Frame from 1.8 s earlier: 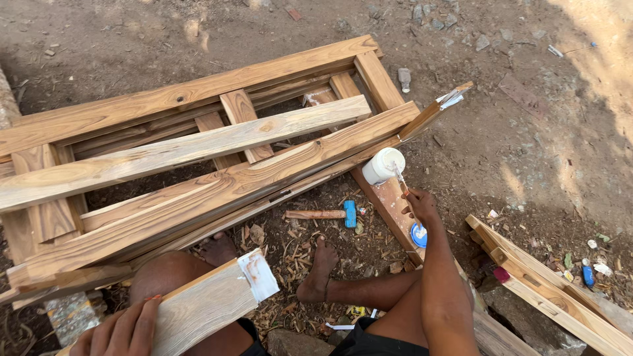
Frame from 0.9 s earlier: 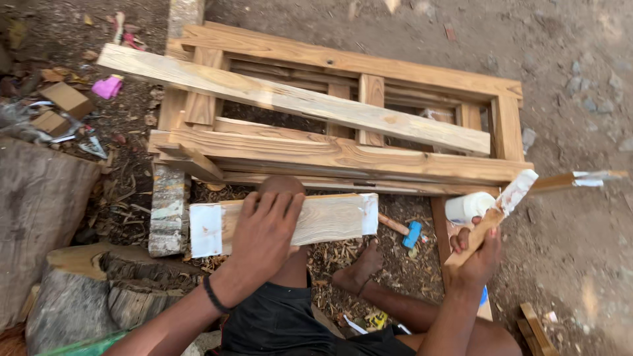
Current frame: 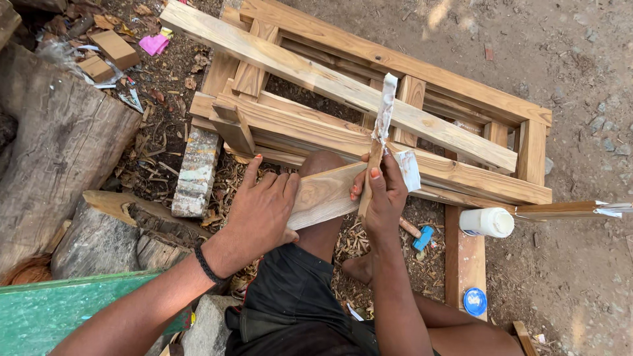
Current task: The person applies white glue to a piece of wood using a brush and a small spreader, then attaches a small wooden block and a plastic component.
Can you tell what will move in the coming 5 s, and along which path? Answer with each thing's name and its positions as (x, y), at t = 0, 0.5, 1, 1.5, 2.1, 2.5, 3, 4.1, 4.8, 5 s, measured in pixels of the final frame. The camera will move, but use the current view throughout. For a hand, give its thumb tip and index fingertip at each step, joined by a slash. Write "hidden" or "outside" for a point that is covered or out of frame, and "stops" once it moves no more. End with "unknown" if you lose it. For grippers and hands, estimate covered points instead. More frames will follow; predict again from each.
short wooden plank with glue-coated tenons: (321, 196) (324, 201) (330, 199) (330, 196) (329, 196) (329, 193) (328, 197) (339, 198) (351, 190) (334, 183)
flat wooden glue spreader stick: (378, 148) (385, 162) (387, 263) (335, 265) (340, 262) (351, 251) (381, 237) (427, 239) (536, 283) (515, 262)
left hand: (290, 242)/(290, 174) (293, 239)/(287, 177) (305, 237)/(294, 185) (321, 234)/(291, 191) (304, 234)/(287, 186) (299, 237)/(288, 183) (294, 234)/(285, 183) (292, 232)/(289, 178) (311, 210)/(317, 155) (291, 194)/(297, 155)
right hand: (370, 169)/(367, 149) (379, 184)/(388, 159) (389, 297)/(399, 270) (339, 301)/(341, 271) (343, 294)/(347, 265) (354, 280)/(361, 256) (379, 269)/(391, 248) (420, 268)/(433, 255) (548, 290)/(540, 280) (531, 262)/(524, 260)

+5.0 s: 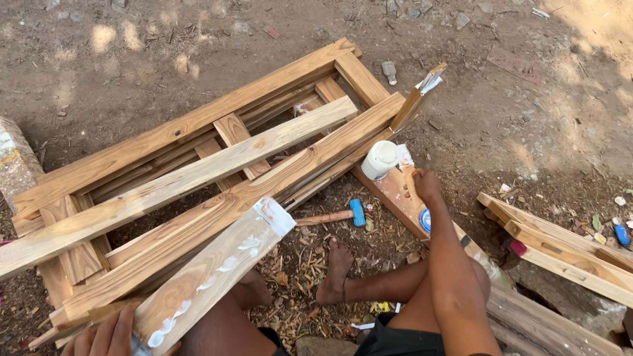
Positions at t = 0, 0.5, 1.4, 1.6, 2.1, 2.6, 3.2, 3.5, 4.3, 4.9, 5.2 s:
short wooden plank with glue-coated tenons: (198, 284) (208, 293) (210, 282) (200, 295) (278, 176) (296, 218) (273, 212) (248, 224) (231, 242) (250, 250) (249, 248)
flat wooden glue spreader stick: (409, 178) (396, 164) (397, 192) stops
left hand: (160, 340)/(130, 307) (163, 326)/(133, 304) (188, 348)/(148, 293) (185, 350)/(142, 302) (314, 353)/(303, 317) (309, 263)/(285, 180) (292, 252)/(277, 185) (234, 256)/(237, 187) (189, 263)/(216, 208) (198, 255)/(241, 217) (186, 250)/(239, 219)
right hand: (413, 171)/(411, 173) (403, 165)/(404, 163) (290, 276)/(265, 208) (259, 295)/(207, 253) (310, 202)/(302, 153) (335, 231)/(313, 178) (327, 224)/(300, 168) (357, 246)/(396, 205) (297, 247)/(320, 198) (310, 230)/(343, 195) (288, 256)/(316, 212)

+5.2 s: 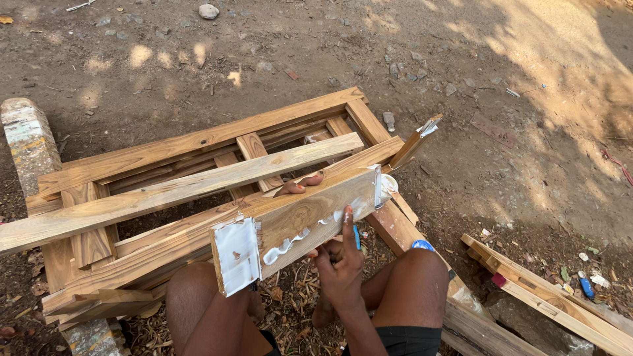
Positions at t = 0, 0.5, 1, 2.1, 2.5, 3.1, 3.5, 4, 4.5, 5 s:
short wooden plank with glue-coated tenons: (305, 222) (298, 220) (296, 219) (297, 220) (294, 212) (301, 213) (299, 214) (293, 208) (306, 209) (288, 215)
left hand: (252, 215)/(296, 197) (243, 205)/(291, 189) (279, 228)/(293, 191) (267, 214)/(294, 188) (257, 208)/(288, 186) (290, 234)/(297, 187) (275, 223)/(295, 185) (286, 225)/(288, 179) (280, 208)/(301, 182) (268, 193)/(290, 175)
right hand: (319, 248)/(351, 209) (308, 249)/(328, 209) (327, 236)/(358, 196) (306, 253)/(324, 200) (278, 271)/(296, 217) (315, 291)/(344, 237) (277, 287)/(301, 232) (326, 235)/(349, 196) (319, 240)/(346, 199) (354, 218)/(383, 187)

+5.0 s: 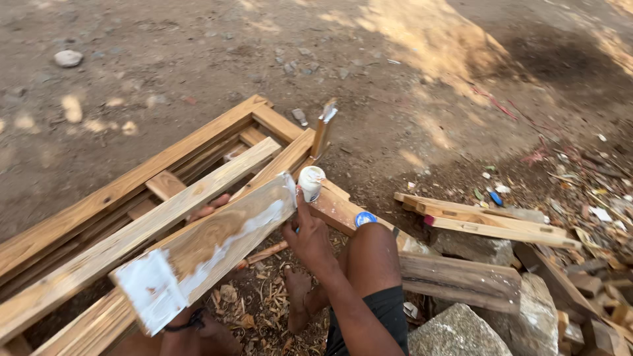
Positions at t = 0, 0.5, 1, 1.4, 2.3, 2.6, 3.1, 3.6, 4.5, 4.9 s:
short wooden plank with glue-coated tenons: (213, 245) (183, 248) (222, 246) (226, 249) (234, 256) (225, 248) (216, 241) (254, 272) (155, 226) (166, 218)
left hand: (181, 231)/(203, 204) (194, 214)/(206, 199) (187, 260)/(213, 216) (187, 267)/(222, 221) (244, 263)/(219, 227) (230, 258)/(218, 232) (233, 273)/(217, 232) (245, 268)/(239, 240) (167, 237)/(157, 228) (182, 229)/(170, 223)
right hand: (286, 223)/(303, 185) (221, 289)/(223, 234) (257, 267)/(256, 227) (262, 265)/(276, 218) (243, 335)/(257, 265) (275, 330)/(277, 280) (312, 242)/(316, 217) (263, 280)/(260, 264) (294, 217)/(289, 194) (301, 241)/(297, 221)

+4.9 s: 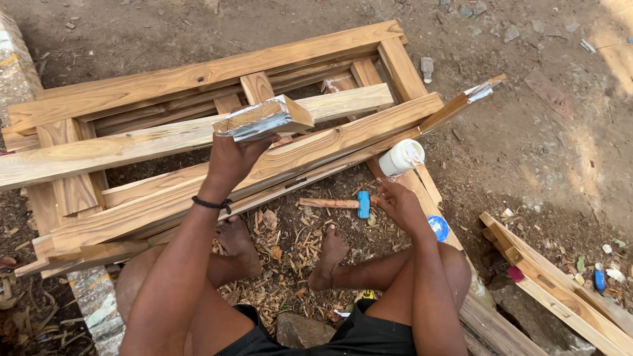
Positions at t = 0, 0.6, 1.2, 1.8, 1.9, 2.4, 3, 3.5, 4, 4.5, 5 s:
short wooden plank with glue-coated tenons: (267, 119) (277, 156) (246, 211) (243, 208) (246, 201) (288, 179) (287, 181) (340, 205) (333, 198) (339, 202) (323, 191)
left hand: (278, 139)/(268, 125) (281, 171)/(274, 157) (234, 203)/(240, 189) (243, 205)/(241, 186) (247, 204)/(244, 183) (290, 190)/(283, 177) (285, 188)/(267, 179) (330, 217)/(331, 211) (325, 213)/(326, 208) (331, 218)/(333, 212) (314, 197)/(313, 182)
right hand: (374, 201)/(379, 179) (363, 184)/(367, 180) (340, 171)/(335, 178) (338, 173)/(337, 180) (340, 173)/(340, 179) (386, 183)/(381, 182) (495, 190)/(484, 186) (456, 187)/(453, 183) (452, 184)/(447, 181) (428, 179)/(426, 177) (425, 181)/(424, 179)

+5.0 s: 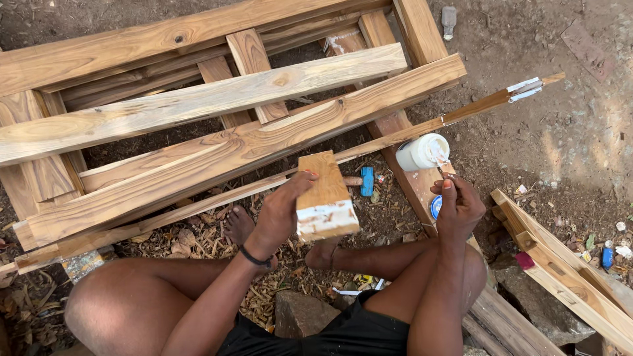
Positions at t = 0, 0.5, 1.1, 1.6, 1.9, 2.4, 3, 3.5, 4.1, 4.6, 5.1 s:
short wooden plank with glue-coated tenons: (324, 194) (292, 192) (242, 203) (243, 196) (247, 203) (265, 175) (280, 163) (286, 165) (298, 167) (300, 161) (300, 161)
left hand: (315, 199)/(314, 184) (278, 195)/(278, 175) (222, 199)/(224, 185) (218, 201)/(224, 184) (226, 204)/(233, 189) (271, 186)/(267, 164) (281, 176)/(270, 162) (287, 175)/(275, 158) (291, 182)/(281, 160) (78, 219)/(17, 200) outside
right hand: (446, 181)/(445, 176) (417, 179)/(420, 172) (320, 163)/(314, 151) (330, 166)/(320, 154) (322, 162)/(319, 161) (325, 178)/(324, 147) (400, 168)/(403, 161) (436, 178)/(441, 173) (401, 186)/(406, 175) (399, 183)/(404, 172) (387, 198)/(390, 186)

